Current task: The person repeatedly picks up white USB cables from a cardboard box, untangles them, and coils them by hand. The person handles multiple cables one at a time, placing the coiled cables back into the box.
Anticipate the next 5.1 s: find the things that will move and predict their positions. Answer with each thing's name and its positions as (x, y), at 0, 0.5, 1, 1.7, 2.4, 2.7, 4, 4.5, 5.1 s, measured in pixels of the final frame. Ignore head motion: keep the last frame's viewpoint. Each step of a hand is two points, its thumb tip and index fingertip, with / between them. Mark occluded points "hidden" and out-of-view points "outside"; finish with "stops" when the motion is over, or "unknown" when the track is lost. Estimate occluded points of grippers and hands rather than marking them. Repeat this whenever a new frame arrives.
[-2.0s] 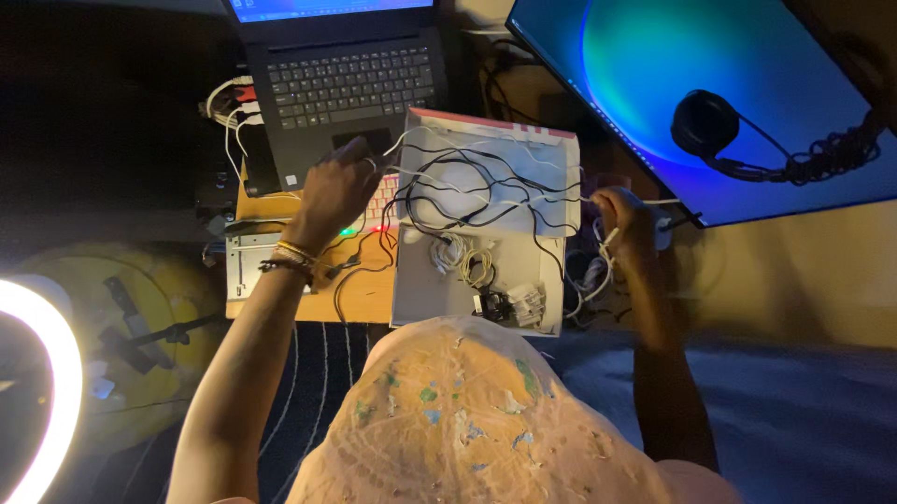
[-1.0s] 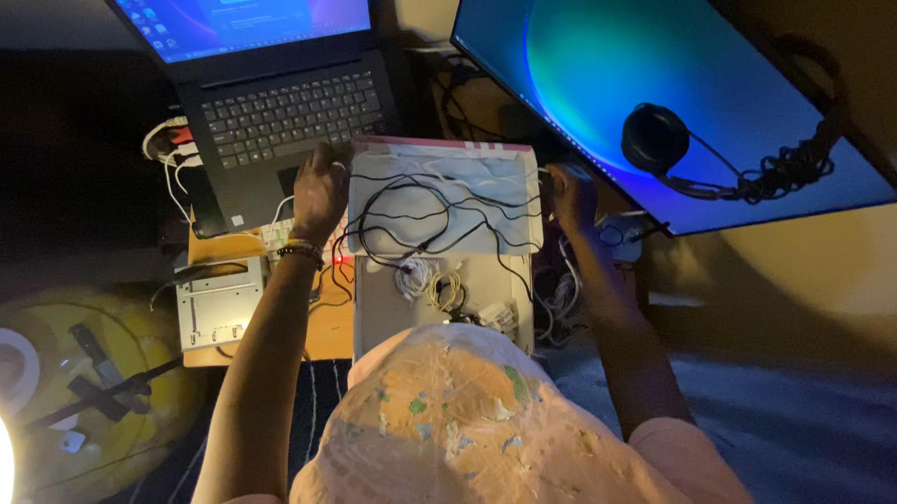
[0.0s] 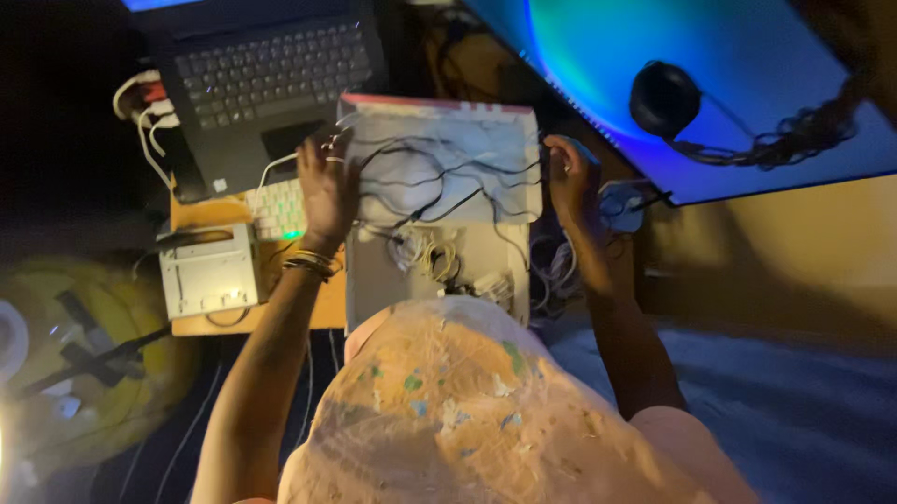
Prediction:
cream USB cable: (443, 262) (423, 260) (437, 247) (351, 265) (333, 274) (348, 290) (306, 291) (295, 299) (295, 302)
left hand: (353, 162)/(346, 134) (365, 260)/(373, 236) (343, 272)/(347, 251) (354, 281)/(346, 266) (356, 294)/(337, 260) (352, 296)/(346, 272) (302, 295)/(306, 291) (327, 302)/(290, 263) (303, 296)/(299, 276)
right hand: (554, 155)/(551, 146) (441, 259)/(427, 246) (454, 250)/(458, 242) (404, 271)/(390, 250) (392, 262)/(384, 255) (375, 270)/(365, 244) (351, 274)/(342, 265) (355, 274)/(344, 278) (347, 290)/(342, 282)

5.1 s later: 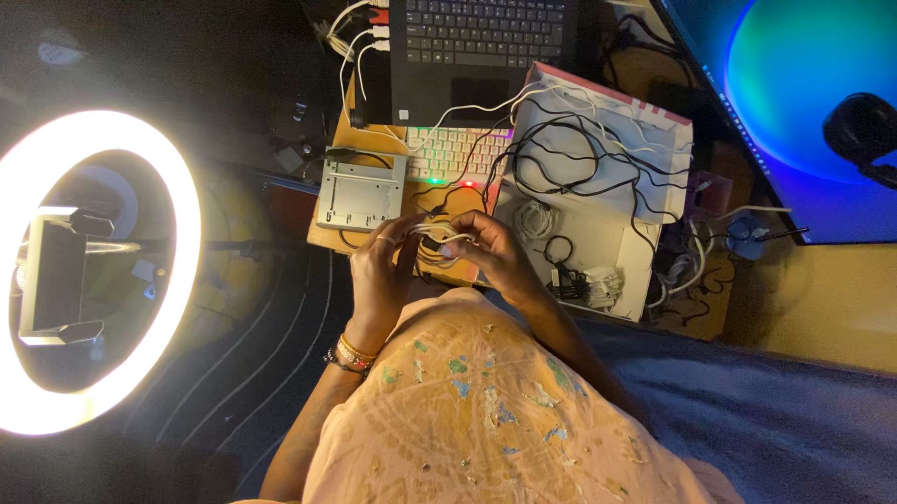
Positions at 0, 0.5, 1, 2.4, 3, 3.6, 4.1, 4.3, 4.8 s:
cream USB cable: (437, 239) (430, 245) (435, 252) (446, 245) (452, 223) (460, 215) (453, 218) (469, 188) (463, 204)
left hand: (416, 235)/(418, 215) (420, 247)/(420, 226) (415, 233)/(428, 226) (425, 243)/(428, 239) (359, 218)/(374, 225) (401, 234)/(402, 204) (395, 229)/(395, 222) (362, 214)/(363, 209) (353, 191)/(356, 187)
right hand: (454, 242)/(449, 233) (455, 240)/(455, 222) (497, 211)/(479, 207) (450, 244)/(447, 229) (496, 217)/(485, 211) (491, 215)/(479, 202) (513, 203)/(502, 200) (552, 200)/(533, 196) (600, 187)/(577, 182)

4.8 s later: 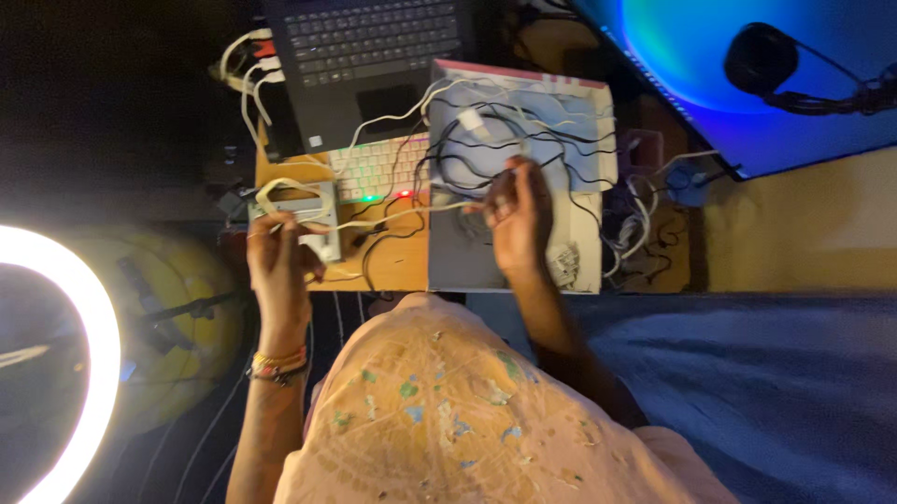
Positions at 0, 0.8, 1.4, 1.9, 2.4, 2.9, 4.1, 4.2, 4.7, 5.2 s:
cream USB cable: (399, 214) (482, 205) (510, 231) (458, 243) (499, 196) (511, 175) (511, 121) (510, 120) (499, 107) (485, 101)
left hand: (289, 224)/(291, 220) (286, 230)/(298, 225) (389, 273)/(400, 276) (375, 259)/(403, 256) (363, 188)/(368, 176) (376, 150)/(368, 146) (392, 91)/(383, 99) (392, 93)/(387, 103) (398, 103)/(388, 110) (406, 112)/(397, 93)
right hand: (527, 169)/(505, 169) (709, 182)/(694, 173) (625, 200)/(639, 196) (485, 243)/(480, 240) (625, 203)/(617, 197) (655, 182)/(655, 178) (641, 120)/(639, 116) (637, 124)/(635, 118) (545, 154)/(547, 123) (555, 128)/(547, 118)

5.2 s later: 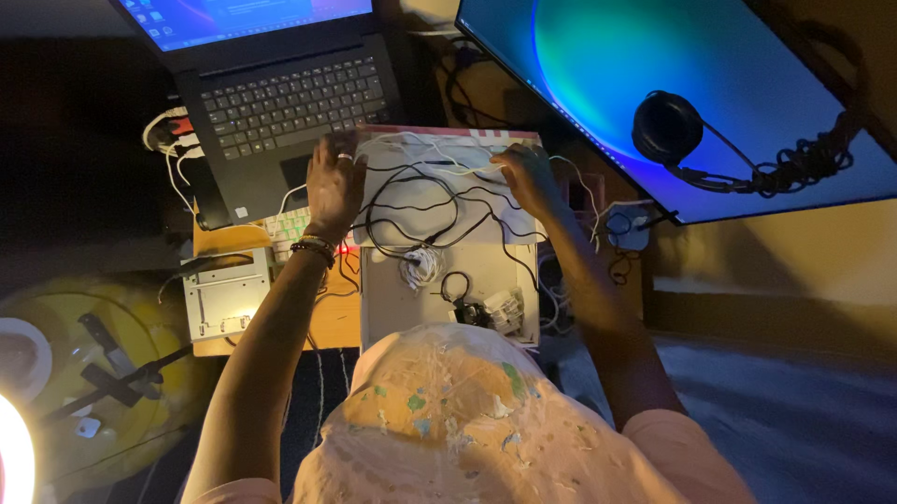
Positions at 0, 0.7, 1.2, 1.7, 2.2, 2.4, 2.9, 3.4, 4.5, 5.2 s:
cream USB cable: (437, 148) (447, 149) (460, 139) stops
coiled white USB cable: (422, 267) (422, 267) (422, 267) (425, 249) (432, 243) (431, 266) (408, 288) (367, 295) (350, 310) (344, 314)
left hand: (364, 161)/(354, 144) (406, 202)/(395, 171) (398, 197)/(391, 165) (360, 244)/(352, 220) (344, 267)/(349, 252) (343, 268)/(349, 254) (351, 297)/(358, 276) (341, 300)/(341, 285) (333, 312)/(326, 300) (325, 309)/(320, 294)
right hand: (502, 168)/(494, 159) (514, 159)/(512, 151) (492, 198)/(480, 189) (436, 270)/(428, 258) (435, 265)/(439, 257) (441, 275)/(447, 269) (440, 293)/(432, 290) (397, 284)/(386, 272) (371, 286)/(364, 281) (362, 290)/(361, 293)

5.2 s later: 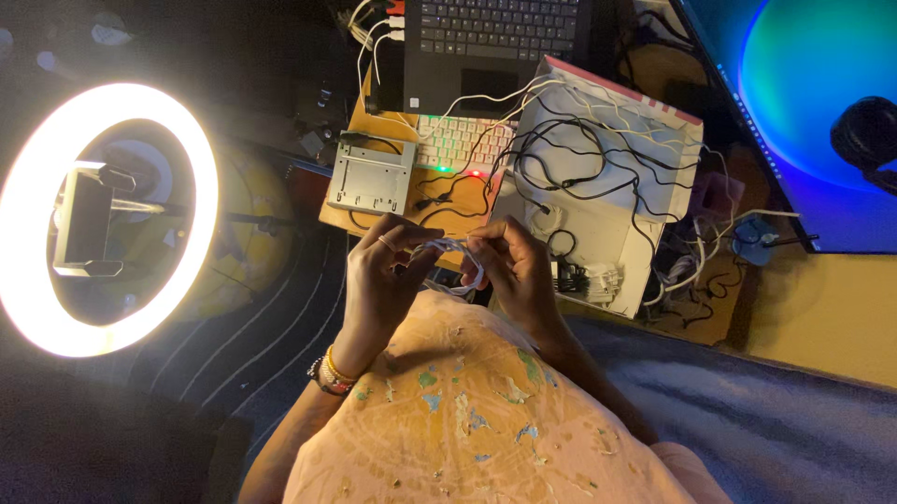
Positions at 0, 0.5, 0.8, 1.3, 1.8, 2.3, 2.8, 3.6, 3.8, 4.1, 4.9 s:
coiled white USB cable: (453, 260) (457, 265) (456, 262) (461, 260) (457, 269) (455, 270) (450, 267) (450, 257) (447, 254) (448, 237) (456, 208)
left hand: (438, 250)/(438, 234) (444, 253)/(448, 237) (434, 256)/(440, 239) (441, 255)/(442, 234) (448, 272)/(445, 249) (447, 258)/(436, 248) (453, 260)/(446, 250) (431, 254)/(429, 244) (431, 249)/(425, 239) (425, 239)/(415, 228) (435, 196)/(432, 187)
right hand: (475, 243)/(472, 245) (481, 236)/(473, 231) (474, 256)/(467, 237) (468, 249)/(463, 247) (477, 251)/(465, 254) (456, 256)/(451, 239) (462, 244)/(462, 234) (457, 241)/(453, 227) (456, 240)/(453, 227) (452, 247)/(450, 222) (468, 193)/(466, 171)

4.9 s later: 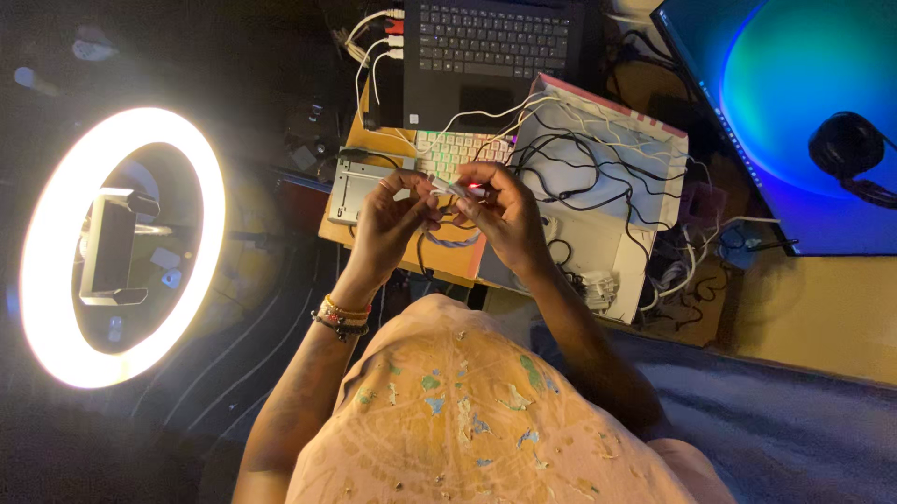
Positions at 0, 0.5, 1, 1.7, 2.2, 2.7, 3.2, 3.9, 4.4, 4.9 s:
coiled white USB cable: (451, 213) (457, 207) (453, 202) (454, 210) (455, 231) (463, 222) (463, 225) (472, 211) (476, 221) (466, 218)
left hand: (431, 200)/(428, 192) (415, 189)/(432, 180) (434, 190)/(430, 178) (436, 198)/(439, 187) (444, 207)/(458, 199) (452, 208)/(454, 200) (458, 210)/(466, 203) (461, 214)/(457, 205) (454, 231)/(460, 221) (453, 222)/(456, 202)
right hand: (464, 198)/(461, 176) (475, 181)/(467, 173) (474, 180)/(468, 171) (473, 196)/(476, 191) (475, 219)/(474, 216) (489, 208)/(481, 200) (488, 210)/(484, 205) (481, 211)/(483, 188) (486, 209)/(482, 198) (471, 214)/(471, 200)

